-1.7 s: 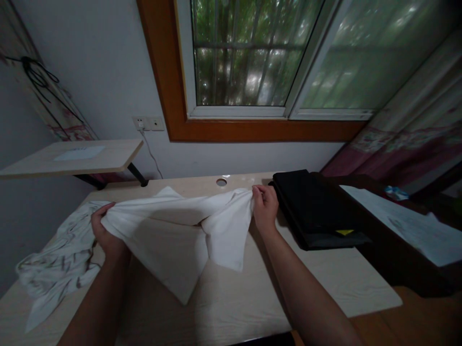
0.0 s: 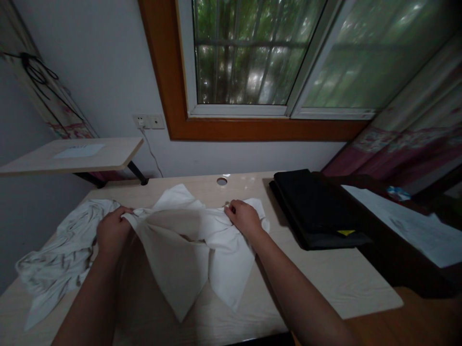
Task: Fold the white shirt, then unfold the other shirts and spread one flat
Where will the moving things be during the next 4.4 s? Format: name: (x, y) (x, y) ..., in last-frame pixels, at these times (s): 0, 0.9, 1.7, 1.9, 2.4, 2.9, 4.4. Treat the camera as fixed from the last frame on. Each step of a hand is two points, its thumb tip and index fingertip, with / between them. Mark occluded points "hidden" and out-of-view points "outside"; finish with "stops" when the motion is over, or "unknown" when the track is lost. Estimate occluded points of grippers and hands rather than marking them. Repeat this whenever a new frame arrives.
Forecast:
white shirt: (195, 242) (194, 257) (194, 259) (194, 256) (194, 255) (193, 257) (193, 265)
left hand: (130, 216)/(133, 214) (171, 220)/(178, 212) (155, 213)/(153, 217) (124, 209)/(122, 210) (134, 207)/(130, 206) (177, 219)/(182, 216) (184, 229)/(191, 225)
right hand: (227, 208)/(231, 212) (221, 221)/(215, 218) (233, 207)/(230, 204) (258, 193)/(256, 190) (263, 191)/(265, 188) (230, 203)/(227, 200) (216, 217)/(221, 218)

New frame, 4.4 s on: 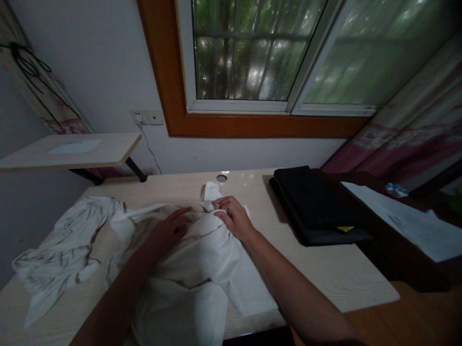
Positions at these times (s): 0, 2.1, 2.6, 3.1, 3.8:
white shirt: (193, 261) (185, 245) (195, 224) (195, 220) (193, 224)
left hand: (184, 226)/(191, 222) (145, 205)/(130, 197) (145, 205)/(143, 209) unknown
right hand: (216, 214)/(221, 215) (211, 225)/(213, 222) (238, 209)/(231, 204) (248, 197)/(244, 199) (215, 215)/(216, 215)

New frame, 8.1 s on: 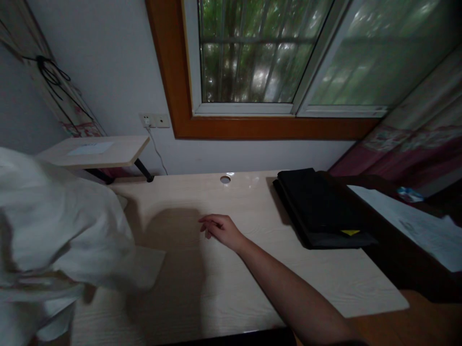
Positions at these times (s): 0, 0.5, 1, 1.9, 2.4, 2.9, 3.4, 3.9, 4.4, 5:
white shirt: hidden hidden (106, 223) (91, 239) stops
plain black shirt: (316, 199) (316, 199) (316, 199) (316, 199) (316, 199) (316, 199) (317, 199) (267, 196) (200, 231) (207, 226)
right hand: (205, 224)/(199, 223) (206, 224)/(198, 223) (205, 227)/(197, 225) (204, 229)/(195, 228) (246, 195)/(243, 191) (294, 193)/(283, 191) (287, 191)/(271, 192) (248, 190)/(236, 193) (222, 219)/(227, 228) (228, 209)/(223, 207)

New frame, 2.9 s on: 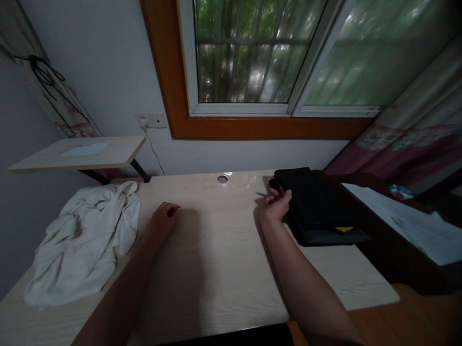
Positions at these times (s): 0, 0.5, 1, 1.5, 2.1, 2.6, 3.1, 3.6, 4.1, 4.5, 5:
plain black shirt: (313, 197) (311, 197) (263, 195) (198, 229) (204, 225) stops
left hand: (176, 212)/(179, 209) (177, 214)/(181, 210) (177, 215)/(181, 210) (163, 207)/(166, 202) (168, 209)/(173, 206) (170, 213)/(177, 208) (171, 212)/(178, 207) (172, 210)/(177, 206) (172, 214)/(178, 207) (171, 214)/(177, 205) (170, 209)/(166, 197)
right hand: (289, 191)/(279, 189) (283, 189)/(268, 191) (244, 189)/(232, 192) (219, 218)/(224, 227) (225, 208)/(220, 206) stops

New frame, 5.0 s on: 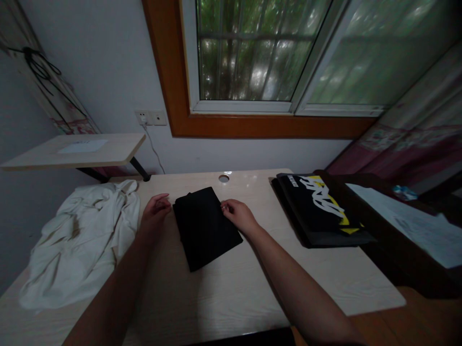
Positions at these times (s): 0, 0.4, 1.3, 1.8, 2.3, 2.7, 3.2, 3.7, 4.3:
left hand: (170, 209)/(167, 196) (167, 212)/(165, 196) (169, 211)/(166, 197) (170, 210)/(168, 198) (177, 217)/(180, 205) (193, 228)/(199, 220) (194, 228)/(200, 224) (196, 234)/(202, 231) (196, 238)/(205, 235)
right hand: (224, 210)/(221, 208) (224, 210)/(220, 208) (224, 210)/(220, 208) (224, 210)/(220, 208) (220, 213)/(216, 212) (207, 223)/(203, 223) (206, 224)/(203, 223) (207, 223)/(203, 223) (210, 223)/(205, 222)

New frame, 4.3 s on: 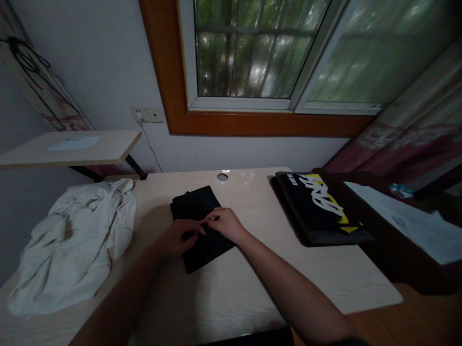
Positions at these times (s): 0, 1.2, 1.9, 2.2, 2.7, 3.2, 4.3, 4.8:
plain black shirt: (204, 235) (204, 235) (204, 235) (204, 235) (204, 235) (199, 223) (207, 219) (202, 222)
left hand: (195, 239)/(203, 236) (171, 209)/(175, 208) (171, 209)/(175, 207) (171, 209)/(174, 206) (184, 219)/(186, 201) (190, 220)/(188, 206) (177, 216)/(182, 211) (167, 210)/(168, 205)
right hand: (209, 222)/(203, 221) (213, 215)/(214, 215) (215, 213)/(214, 213) (215, 213)/(214, 212) (209, 216)/(210, 216) (197, 248)/(191, 234) (243, 202)/(240, 198) (253, 195)/(248, 194)

